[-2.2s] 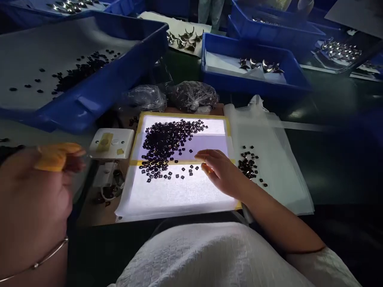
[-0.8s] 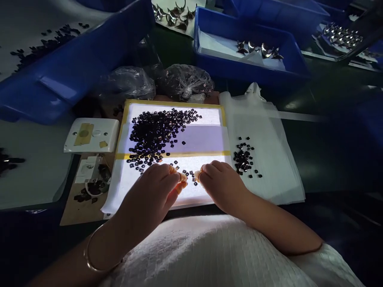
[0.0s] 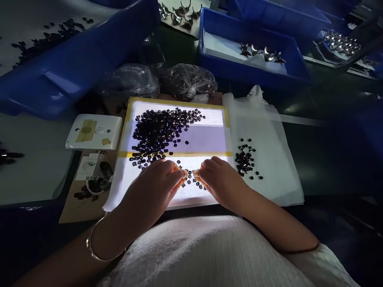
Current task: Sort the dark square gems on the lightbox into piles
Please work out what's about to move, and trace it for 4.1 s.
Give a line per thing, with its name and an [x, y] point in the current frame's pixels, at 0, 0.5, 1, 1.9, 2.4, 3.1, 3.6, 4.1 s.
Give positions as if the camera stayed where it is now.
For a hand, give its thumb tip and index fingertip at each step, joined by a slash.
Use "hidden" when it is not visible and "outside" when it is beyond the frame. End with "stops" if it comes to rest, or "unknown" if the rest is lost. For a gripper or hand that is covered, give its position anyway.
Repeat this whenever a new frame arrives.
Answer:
small batch of dark square gems: [191, 178] [185, 176] [192, 178] [192, 178] [201, 177] [196, 178] stops
left hand: [177, 178]/[181, 179] [175, 180]/[176, 181] [168, 167]/[170, 169] [172, 172]/[177, 163] [186, 185]/[189, 185] [168, 181]/[166, 183] [172, 177]/[178, 170] [183, 186]/[183, 174]
right hand: [203, 177]/[201, 182] [194, 175]/[194, 178] [198, 164]/[193, 166] [214, 175]/[209, 175] [215, 175]/[214, 175] [217, 175]/[214, 183] [218, 170]/[206, 169] [226, 172]/[211, 169]

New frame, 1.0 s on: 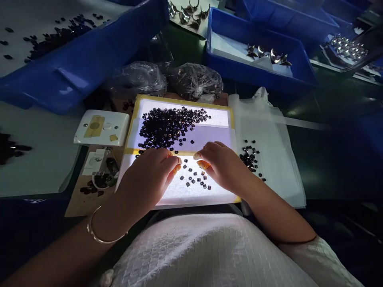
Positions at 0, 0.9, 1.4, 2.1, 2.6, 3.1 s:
small batch of dark square gems: [195, 177] [195, 177] [206, 177] stops
left hand: [174, 166]/[175, 167] [177, 170]/[182, 161] [191, 183]/[194, 184] [173, 179]/[171, 181] [177, 175]/[183, 169] [188, 185]/[188, 173]
right hand: [203, 163]/[197, 165] [218, 175]/[213, 175] [219, 175]/[218, 175] [221, 175]/[218, 183] [222, 170]/[210, 168] [230, 172]/[216, 169]

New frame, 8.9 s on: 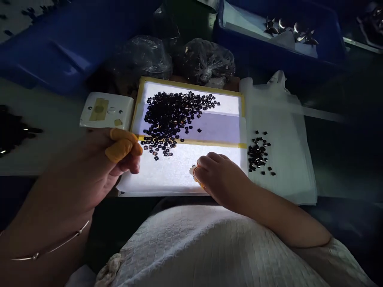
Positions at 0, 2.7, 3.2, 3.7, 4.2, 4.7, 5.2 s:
single dark square gem: hidden [118, 149] [165, 159] [176, 174] [179, 174] [178, 172] [182, 172]
right hand: [208, 176]/[202, 181] [249, 162]/[241, 158] [251, 164]/[244, 160] [248, 164]/[243, 160] [246, 164]/[241, 160] [249, 164]/[243, 159] [244, 167]/[237, 163]

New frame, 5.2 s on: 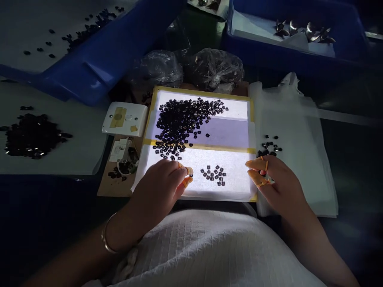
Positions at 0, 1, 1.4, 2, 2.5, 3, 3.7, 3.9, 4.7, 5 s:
small batch of dark square gems: [214, 175] [214, 175] [214, 175] [208, 174] [241, 167] [274, 160] hidden hidden hidden hidden
single dark square gem: [191, 175] [199, 173] [200, 174] hidden hidden hidden hidden hidden hidden hidden
cluster of dark square gems: hidden [169, 150] [169, 150] [172, 149] [173, 148] [212, 160] [213, 155] stops
left hand: [186, 178]/[189, 176] [194, 178]/[195, 172] [195, 177]/[196, 174] [179, 164]/[176, 162] [175, 155]/[175, 135] [215, 170]/[219, 148] [196, 173]/[201, 164] [196, 173]/[201, 164] [195, 156]/[203, 151] [200, 150]/[205, 151]
right hand: [254, 172]/[246, 168] [247, 173]/[241, 169] [241, 174]/[235, 170] [211, 189]/[200, 184] [243, 169]/[235, 169] [281, 159]/[272, 154] [227, 157]/[221, 158] [221, 164]/[218, 170] [215, 168]/[214, 173] [223, 165]/[220, 170]

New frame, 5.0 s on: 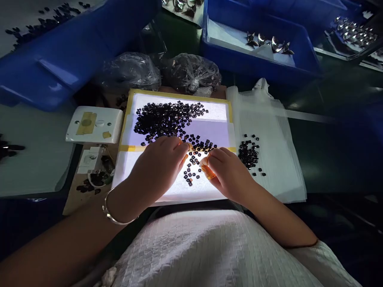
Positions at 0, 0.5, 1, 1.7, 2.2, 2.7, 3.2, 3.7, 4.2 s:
handful of dark square gems: hidden hidden hidden [186, 181] [177, 169] [173, 170] [173, 171] [173, 175] [163, 172]
right hand: [205, 166]/[203, 171] [222, 162]/[219, 166] [227, 161]/[218, 158] [216, 158]/[212, 159] [212, 153]/[209, 151] [214, 154]/[210, 150] [215, 150]/[212, 154] [198, 147]/[193, 152] [199, 144]/[196, 146]

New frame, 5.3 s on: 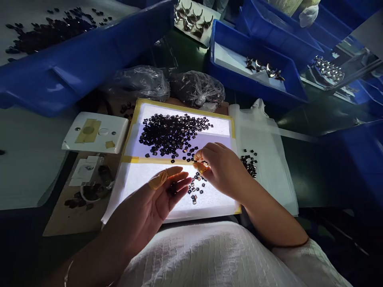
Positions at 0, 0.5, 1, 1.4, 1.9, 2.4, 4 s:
cluster of dark square gems: [196, 183] [196, 183] [203, 174] [203, 179] stops
left hand: [170, 169]/[181, 167] [171, 171]/[182, 167] [170, 172]/[181, 167] [163, 169]/[175, 166] [162, 168]/[174, 165] [163, 167]/[176, 164] [168, 155]/[168, 150]
right hand: [197, 165]/[196, 166] [187, 159]/[184, 160] [216, 155]/[204, 156] [216, 162]/[205, 162] [221, 172]/[213, 176] [210, 171]/[207, 179] [209, 196]/[207, 195]

